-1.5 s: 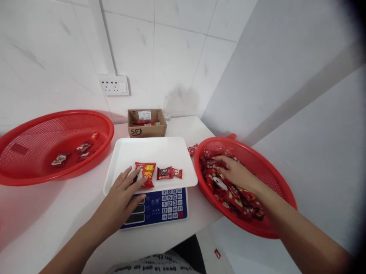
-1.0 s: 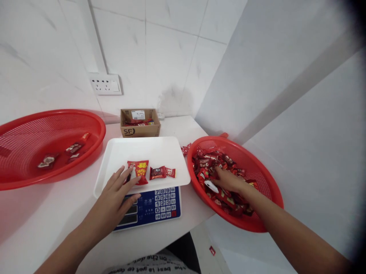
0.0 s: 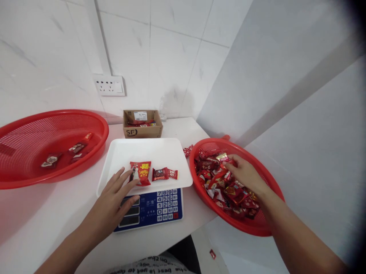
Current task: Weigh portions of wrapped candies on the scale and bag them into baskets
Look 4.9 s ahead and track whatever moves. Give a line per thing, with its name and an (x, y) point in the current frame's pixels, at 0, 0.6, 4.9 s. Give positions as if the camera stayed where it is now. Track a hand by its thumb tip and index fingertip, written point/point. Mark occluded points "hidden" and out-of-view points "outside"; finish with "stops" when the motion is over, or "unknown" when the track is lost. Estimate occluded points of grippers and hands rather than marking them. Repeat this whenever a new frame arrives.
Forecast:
red packet with white lettering: hidden (184, 168) (163, 167)
pink and gold candy packet: (222, 158) (173, 153) (157, 155)
right hand: (225, 162)/(223, 162) (182, 157)/(177, 153) (185, 200)/(181, 200)

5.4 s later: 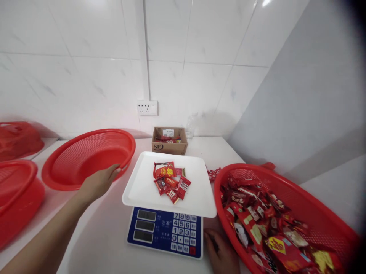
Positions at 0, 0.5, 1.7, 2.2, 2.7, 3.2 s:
red snack packet with yellow lettering: (164, 170) (167, 170) (120, 159) (111, 157) stops
long dark red candy packet: (167, 191) (167, 191) (167, 191) (172, 193) (152, 171) (119, 158)
small orange-red candy packet: (171, 183) (171, 183) (171, 183) (173, 181) (157, 163) (114, 146)
red plastic basket: (90, 158) (102, 151) stops
left hand: (119, 169)/(119, 167) (160, 180)/(163, 167) (150, 161)/(151, 153) (171, 198)/(173, 189) (155, 173)/(153, 171) (170, 177)/(171, 162)

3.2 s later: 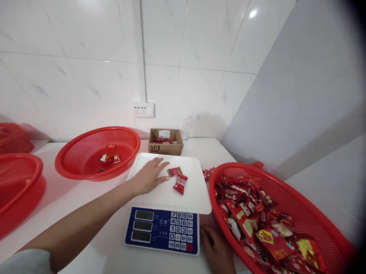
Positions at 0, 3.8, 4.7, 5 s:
left hand: (167, 177)/(168, 163) (165, 214)/(168, 194) (156, 217)/(161, 197) (164, 219)/(169, 199)
right hand: (202, 231)/(198, 229) outside (262, 218)/(245, 202) (262, 211)/(251, 195)

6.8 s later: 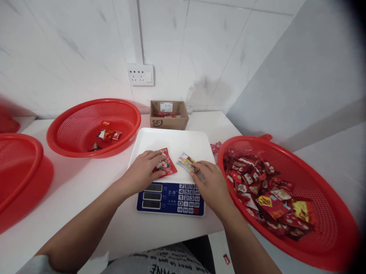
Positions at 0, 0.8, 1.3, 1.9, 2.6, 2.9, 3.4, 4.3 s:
yellow and silver snack packet: (188, 164) (179, 164) (179, 165) (184, 174) (179, 171) (179, 182) (183, 192) (183, 170)
left hand: (164, 170)/(167, 158) (166, 175)/(173, 163) (170, 180)/(176, 166) (177, 165)/(177, 155) (181, 177)/(171, 148) (176, 167)/(174, 170) (168, 175)/(162, 183) (162, 181)/(164, 165)
right hand: (193, 172)/(191, 164) (184, 174)/(179, 169) (186, 175)/(179, 174) (196, 180)/(186, 179) (183, 182)/(181, 183) (181, 193)/(181, 198) (202, 193)/(206, 209) (194, 177)/(193, 183)

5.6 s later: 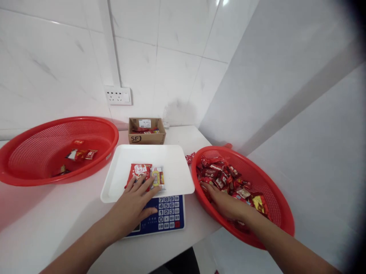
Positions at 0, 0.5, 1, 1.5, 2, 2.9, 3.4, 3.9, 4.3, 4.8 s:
yellow and silver snack packet: (157, 177) (157, 177) (157, 177) (157, 177) (157, 177) (157, 177) (157, 177) (156, 184) (158, 182) (162, 184)
red packet with black lettering: hidden hidden hidden hidden (199, 169) (153, 166) (155, 167) (155, 167) (155, 167) (153, 170)
right hand: (213, 203)/(200, 183) (218, 189)/(212, 180) unknown

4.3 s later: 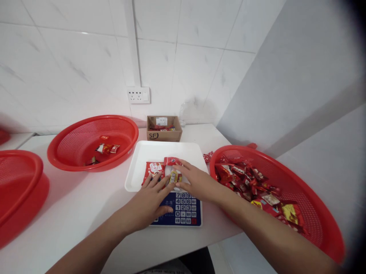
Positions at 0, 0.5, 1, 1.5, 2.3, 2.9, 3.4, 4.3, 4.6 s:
yellow and silver snack packet: (176, 177) (179, 179) (184, 183) (185, 183) (177, 165) stops
red packet with black lettering: (172, 162) (170, 165) (173, 171) (172, 173) (171, 178) (171, 181) (179, 191) (182, 197) (182, 199)
left hand: (171, 209)/(177, 184) (167, 202)/(170, 181) (168, 201)/(170, 177) (170, 198)/(174, 175) (169, 201)/(174, 180) (169, 195)/(170, 178) (167, 182)/(163, 199) (173, 188)/(179, 199) (170, 188)/(171, 203)
right hand: (178, 183)/(171, 167) (179, 176)/(169, 167) (184, 180)/(173, 176) (185, 194)/(175, 175) (183, 168)/(169, 162) (176, 176)/(173, 177) (191, 188)/(192, 203) (182, 210)/(178, 219) (184, 211)/(183, 225)

